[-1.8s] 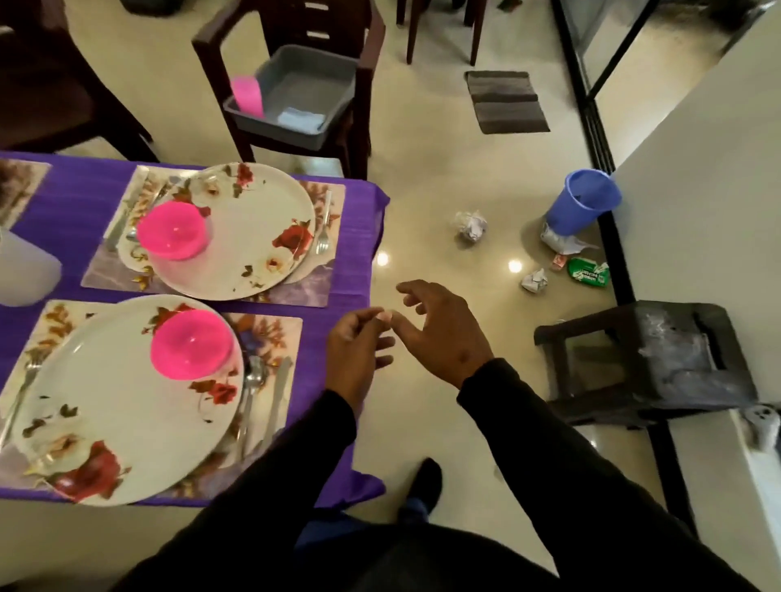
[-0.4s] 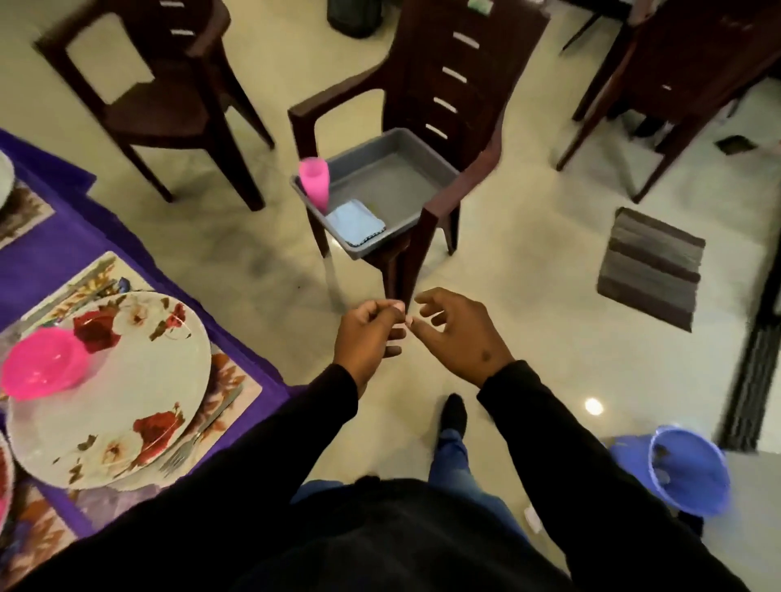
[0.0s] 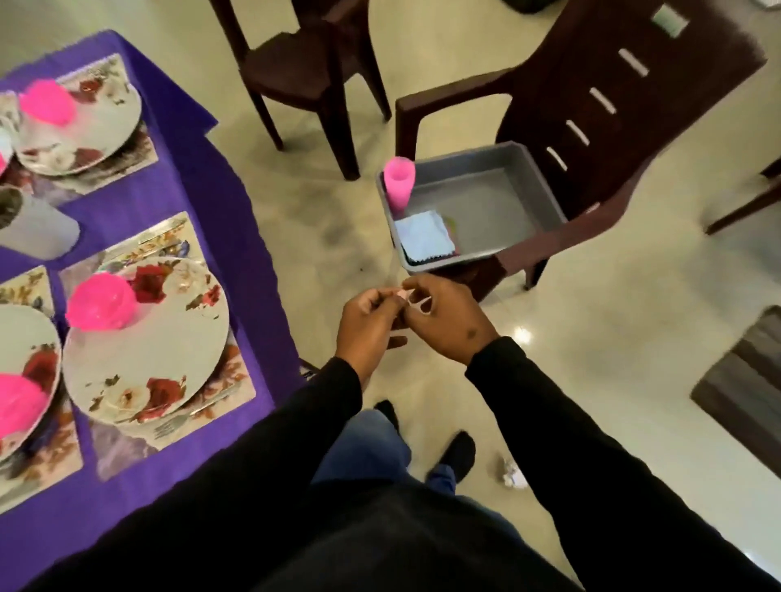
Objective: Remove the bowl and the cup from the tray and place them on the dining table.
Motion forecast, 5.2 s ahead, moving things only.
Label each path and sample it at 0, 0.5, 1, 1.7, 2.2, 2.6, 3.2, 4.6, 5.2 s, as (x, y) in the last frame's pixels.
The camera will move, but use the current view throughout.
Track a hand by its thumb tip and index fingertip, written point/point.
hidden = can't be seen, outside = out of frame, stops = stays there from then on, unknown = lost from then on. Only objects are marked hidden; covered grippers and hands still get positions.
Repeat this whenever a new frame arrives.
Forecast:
translucent pink plastic cup: hidden hidden hidden hidden hidden hidden (111, 205) outside (17, 279)
translucent pink plastic cup: (399, 183) (399, 183) (399, 183) (397, 180) (381, 155) (287, 137) (120, 205) (111, 226) (96, 221)
left hand: (402, 293)/(408, 301) (377, 215)/(383, 221) (363, 164)/(363, 169) (385, 165)/(381, 172) (374, 168)/(355, 155) (308, 129)/(268, 119) (137, 176)/(70, 193) (67, 180)/(42, 236) (65, 174)/(38, 234)
right hand: (401, 304)/(401, 289) (379, 245)/(384, 219) (373, 183)/(379, 151) (382, 184)/(402, 161) (371, 157)/(383, 134) (274, 136)/(278, 111) (66, 196)/(87, 187) outside (18, 267)/outside

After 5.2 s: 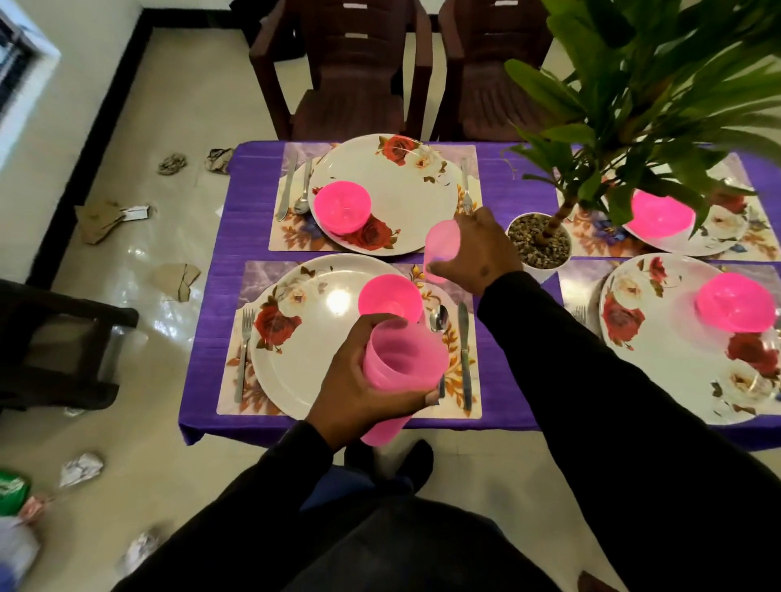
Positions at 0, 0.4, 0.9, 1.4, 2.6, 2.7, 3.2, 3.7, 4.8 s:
translucent pink plastic cup: (442, 250) (441, 261) (441, 260) (447, 266) stops
translucent pink plastic cup: hidden hidden hidden (454, 316) outside outside outside outside hidden
translucent pink plastic cup: (400, 378) (402, 362) (403, 357) (449, 352) outside outside outside outside outside
left hand: (436, 393)/(400, 322) (438, 378)/(398, 308) (439, 375)/(401, 303) (482, 362)/(457, 302) outside outside outside outside outside
right hand: (427, 267)/(459, 226) (421, 275)/(456, 242) (423, 265)/(459, 234) (422, 319)/(470, 302) outside outside outside outside outside

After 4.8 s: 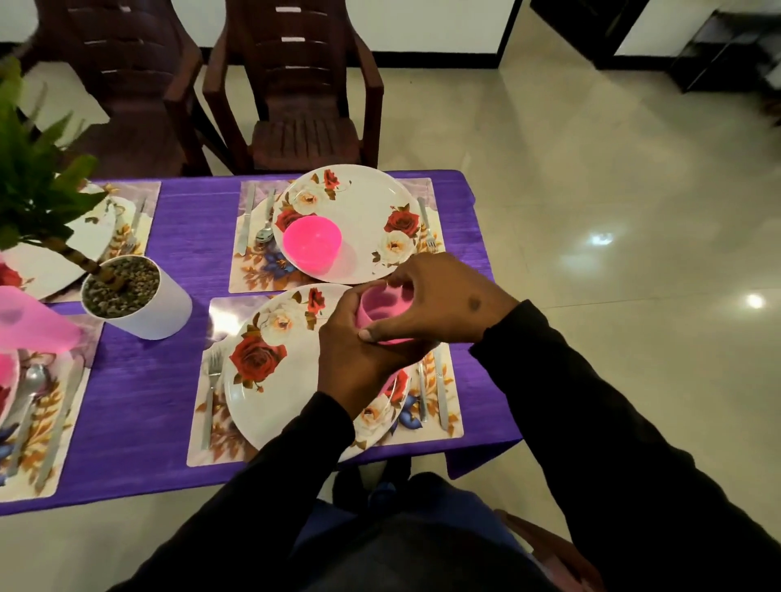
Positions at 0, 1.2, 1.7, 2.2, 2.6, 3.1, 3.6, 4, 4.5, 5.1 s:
translucent pink plastic cup: (384, 308) (546, 206) (530, 129) (486, 39) outside outside outside (286, 36) (224, 171) (248, 263)
translucent pink plastic cup: (387, 332) (574, 221) (542, 157) (494, 87) (446, 29) (427, 15) (377, 33) (343, 50) (311, 113) (277, 143)
left hand: (424, 341)/(387, 291) (602, 209)/(556, 190) (573, 138)/(523, 138) (510, 67)/(479, 65) (463, 9)/(408, 24) outside/(395, 11) (383, 15)/(348, 38) (343, 35)/(320, 53) (305, 102)/(298, 119) (262, 130)/(275, 159)
right hand: (357, 322)/(384, 281) (574, 191)/(565, 178) (551, 104)/(531, 89) (495, 8)/outside outside outside outside (321, 22)/outside (261, 135)/(195, 140) (260, 217)/(223, 253)

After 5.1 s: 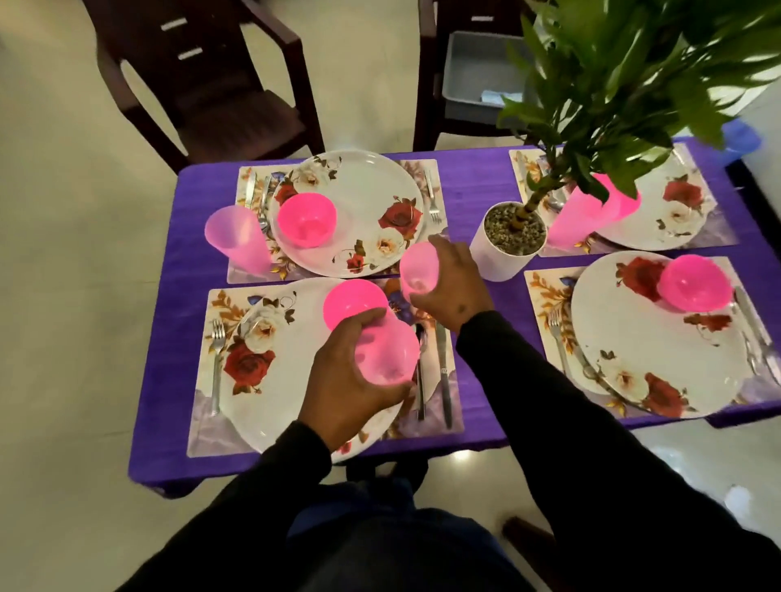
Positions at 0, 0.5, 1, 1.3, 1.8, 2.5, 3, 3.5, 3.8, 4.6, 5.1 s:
translucent pink plastic cup: (419, 271) (418, 280) (423, 281) (418, 287) stops
translucent pink plastic cup: (387, 352) (386, 355) (397, 344) (432, 346) (520, 331) (667, 283) (778, 258) (771, 225) (739, 243) (726, 254) (758, 252)
left hand: (414, 386)/(383, 312) (413, 386)/(380, 314) (425, 375)/(394, 305) (458, 383)/(432, 308) (578, 363)/(535, 274) (739, 319)/(700, 270) outside outside (780, 275)/(767, 243) (777, 274)/(765, 248) outside
right hand: (407, 296)/(431, 240) (407, 304)/(430, 247) (415, 309)/(447, 238) (474, 288)/(481, 255) (527, 311)/(534, 295) (738, 266)/(721, 230) outside outside outside (776, 271)/(769, 220) outside

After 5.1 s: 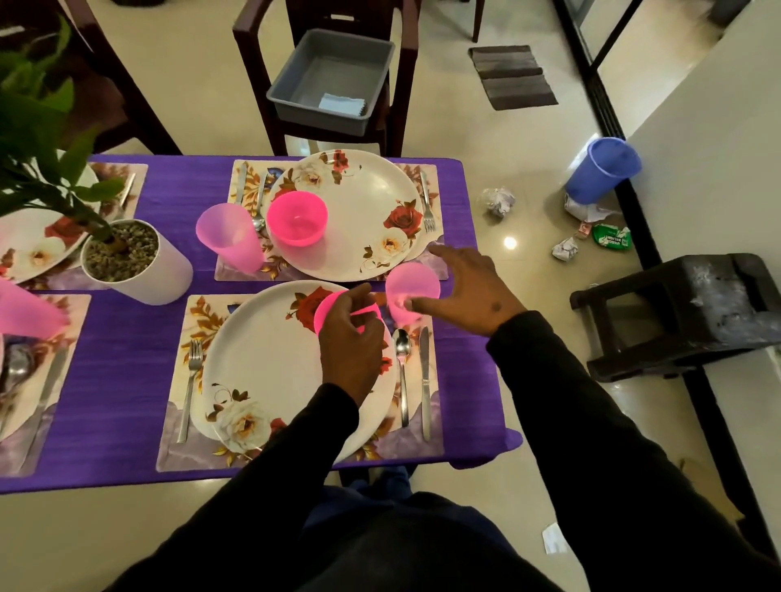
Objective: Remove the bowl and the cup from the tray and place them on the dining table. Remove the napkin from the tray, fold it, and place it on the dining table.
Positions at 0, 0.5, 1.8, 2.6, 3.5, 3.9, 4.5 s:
light blue cloth napkin: (342, 105) (342, 105) (342, 105) (342, 105) (342, 105) (342, 105) (338, 78)
left hand: (373, 317)/(372, 289) (458, 310)/(456, 283) (622, 129)/(625, 128) outside (359, 39)/(358, 44) (334, 87)/(327, 96) (333, 77)/(323, 76)
right hand: (407, 302)/(433, 247) (474, 281)/(478, 272) (636, 110)/(625, 112) outside (348, 24)/(343, 27) (330, 90)/(320, 91) (327, 69)/(321, 67)

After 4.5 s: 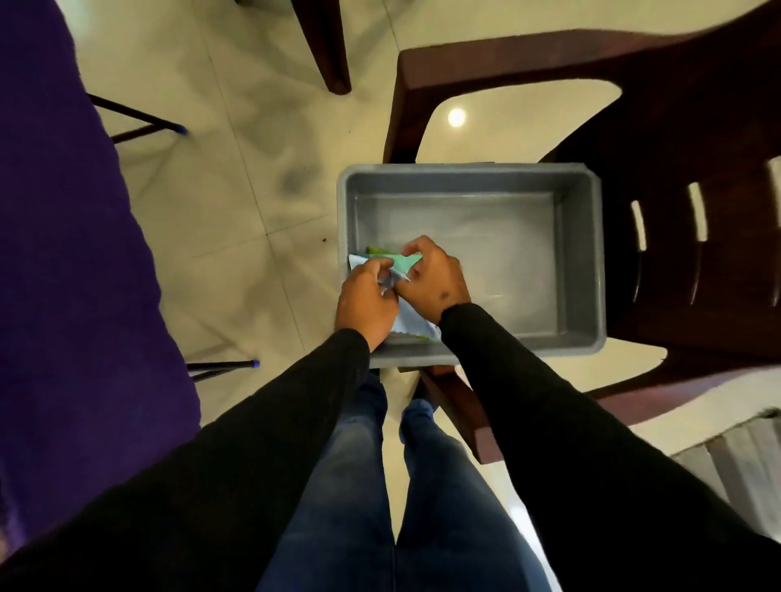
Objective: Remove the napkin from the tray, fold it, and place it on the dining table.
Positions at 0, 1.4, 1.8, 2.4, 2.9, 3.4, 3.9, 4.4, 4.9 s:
light blue cloth napkin: (397, 299) outside outside outside outside outside outside outside outside
left hand: (390, 290)/(393, 267) outside outside outside outside unknown
right hand: (392, 276)/(404, 259) outside outside outside outside outside outside unknown

